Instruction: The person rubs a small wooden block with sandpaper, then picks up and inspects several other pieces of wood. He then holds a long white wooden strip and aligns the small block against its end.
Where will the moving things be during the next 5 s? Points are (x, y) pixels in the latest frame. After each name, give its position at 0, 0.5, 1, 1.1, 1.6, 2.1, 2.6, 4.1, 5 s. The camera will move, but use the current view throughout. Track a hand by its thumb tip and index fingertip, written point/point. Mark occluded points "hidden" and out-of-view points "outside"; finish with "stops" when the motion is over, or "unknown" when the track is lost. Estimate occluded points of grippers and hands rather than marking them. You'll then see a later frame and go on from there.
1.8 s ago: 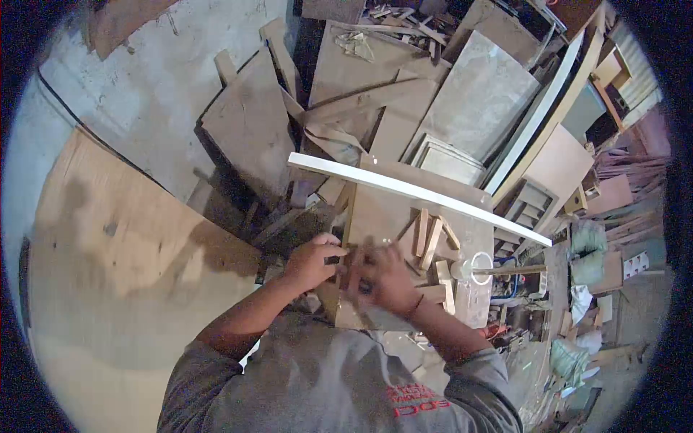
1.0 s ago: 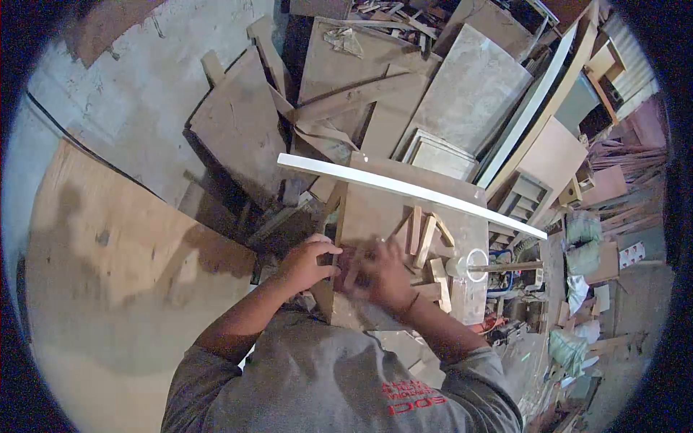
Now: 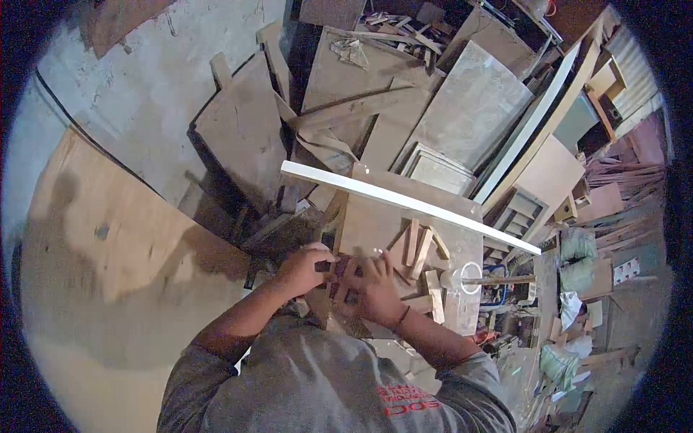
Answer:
small wooden block: (345, 281) (340, 296) (342, 292) (355, 278) (354, 277) (354, 277) (340, 294) (342, 293) (357, 277)
right hand: (346, 295)/(348, 272) (347, 303)/(340, 283) (345, 303)/(341, 281) (348, 290)/(349, 265) (348, 288)/(353, 263) (357, 282)/(362, 268) (341, 308)/(338, 283) (343, 305)/(345, 285) (352, 295)/(357, 272)

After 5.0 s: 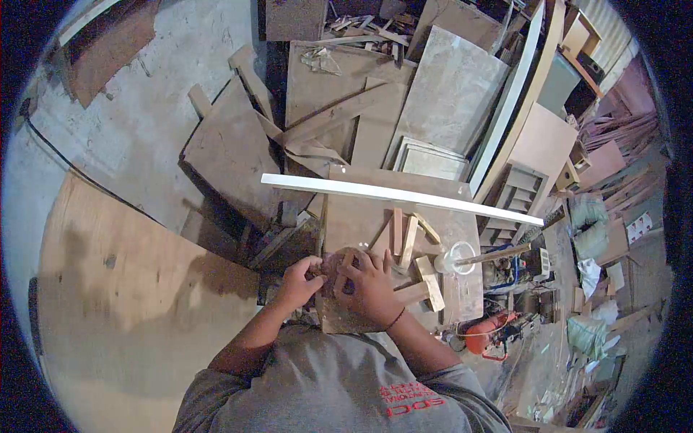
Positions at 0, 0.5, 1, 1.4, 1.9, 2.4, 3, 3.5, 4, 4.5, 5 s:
small wooden block: (343, 272) (331, 292) (341, 274) (332, 292) (336, 282) (344, 272) (336, 273) (343, 267) (332, 287) (330, 287) (389, 270)
right hand: (341, 290)/(342, 267) (334, 307)/(329, 285) (340, 290)/(338, 266) (340, 308)/(336, 290) (336, 298)/(335, 276) (343, 292)/(343, 269) (334, 290)/(334, 266) (338, 294)/(337, 271) (335, 305)/(331, 279) (336, 299)/(336, 276) (429, 278)/(378, 258)

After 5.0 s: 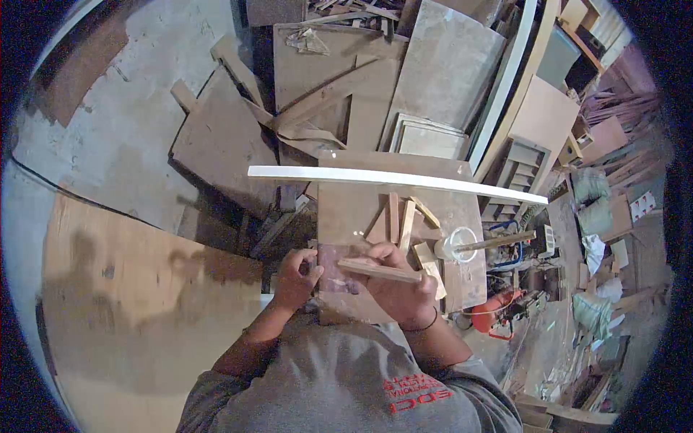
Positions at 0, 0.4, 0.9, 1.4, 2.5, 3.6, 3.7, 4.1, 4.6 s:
small wooden block: (379, 271) (385, 284) (395, 278) (375, 285) (388, 299) (384, 311) (384, 311) (386, 308) (362, 280)
reddish-brown sandpaper: (336, 268) (329, 271) (347, 272) (375, 263) (399, 277) stops
left hand: (320, 270)/(313, 254) (326, 269)/(316, 248) (354, 279)/(344, 257) (371, 295)/(367, 273) (382, 307)/(376, 289) (384, 319)/(385, 302) (385, 318)/(386, 302) (392, 319)/(391, 304) (325, 283)/(313, 264)
right hand: (423, 280)/(368, 256) (430, 287)/(376, 277) (435, 290)/(387, 269) (393, 285)/(358, 280) (399, 320)/(406, 296) (395, 322)/(391, 302) (396, 324)/(390, 302) (400, 321)/(390, 299) (372, 296)/(376, 284)

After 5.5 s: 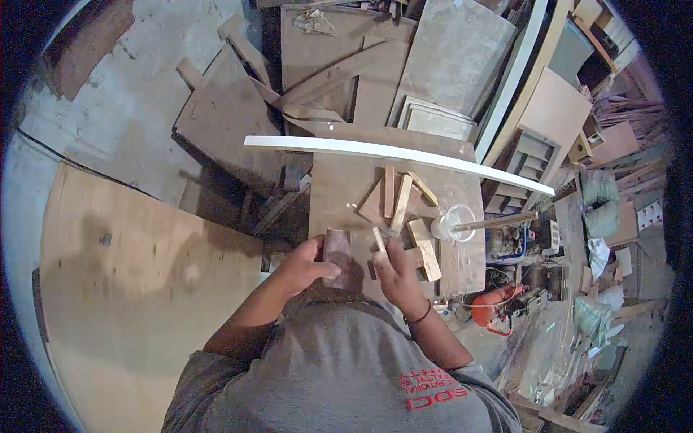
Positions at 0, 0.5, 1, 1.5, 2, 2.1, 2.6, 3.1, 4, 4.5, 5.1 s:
small wooden block: (380, 242) (357, 234) (336, 239) (334, 250) (336, 245) (329, 268) (328, 264) (341, 242) (328, 259) (346, 246) (344, 253)
reddish-brown sandpaper: (337, 259) (330, 255) (321, 257) (311, 261) (316, 256) (321, 245) (316, 241) (316, 246) (325, 236) (326, 245) (336, 243)
left hand: (339, 269)/(342, 244) (325, 253)/(316, 235) (318, 261)/(315, 236) (320, 275)/(318, 236) (318, 276)/(319, 236) (317, 276)/(318, 235) (323, 275)/(320, 234) stops
right hand: (373, 255)/(372, 250) (351, 247)/(362, 236) (336, 264)/(329, 248) (334, 272)/(329, 251) (338, 266)/(332, 249) (331, 273)/(325, 257) (332, 279)/(325, 259) (343, 255)/(341, 242) (333, 271)/(324, 258) (354, 264)/(353, 251) (344, 270)/(339, 257)

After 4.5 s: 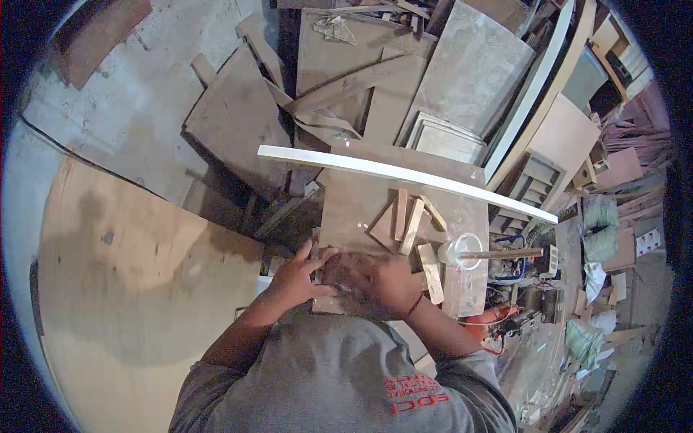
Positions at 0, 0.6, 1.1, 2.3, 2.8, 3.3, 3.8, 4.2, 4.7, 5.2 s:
small wooden block: (355, 266) (353, 273) (361, 253) (359, 260) (345, 273) (344, 282) (343, 272) (351, 271) (355, 257) (354, 268)
right hand: (362, 284)/(361, 271) (352, 290)/(348, 276) (371, 273)/(366, 255) (357, 288)/(344, 266) (352, 291)/(343, 275) (347, 296)/(338, 279) (351, 288)/(347, 276) (348, 282)/(347, 270) (358, 265)/(359, 249) (355, 279)/(352, 263)

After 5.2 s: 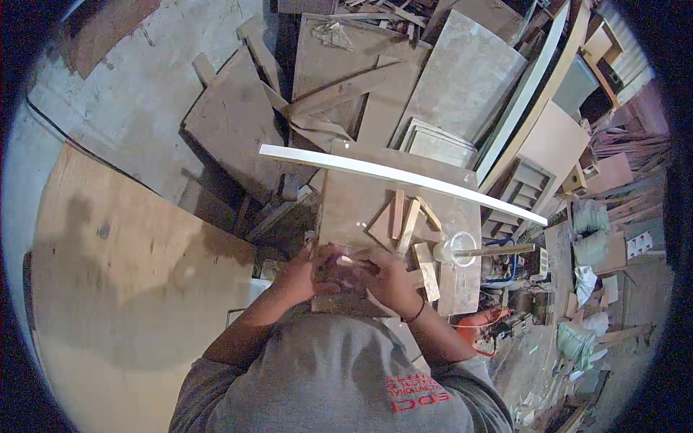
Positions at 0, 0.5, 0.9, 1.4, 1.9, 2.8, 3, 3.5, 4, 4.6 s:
small wooden block: (355, 264) (361, 254) (346, 269) (343, 272) (348, 266) (341, 276) (353, 259) (351, 264) (342, 272) (351, 263)
right hand: (356, 274)/(352, 259) (357, 279)/(352, 263) (347, 281)/(341, 268) (343, 277)/(338, 261) (340, 277)/(338, 261) (336, 269)/(343, 264) (345, 262)/(353, 259) (344, 261)/(351, 257) (339, 267)/(344, 262) (346, 262)/(352, 258)

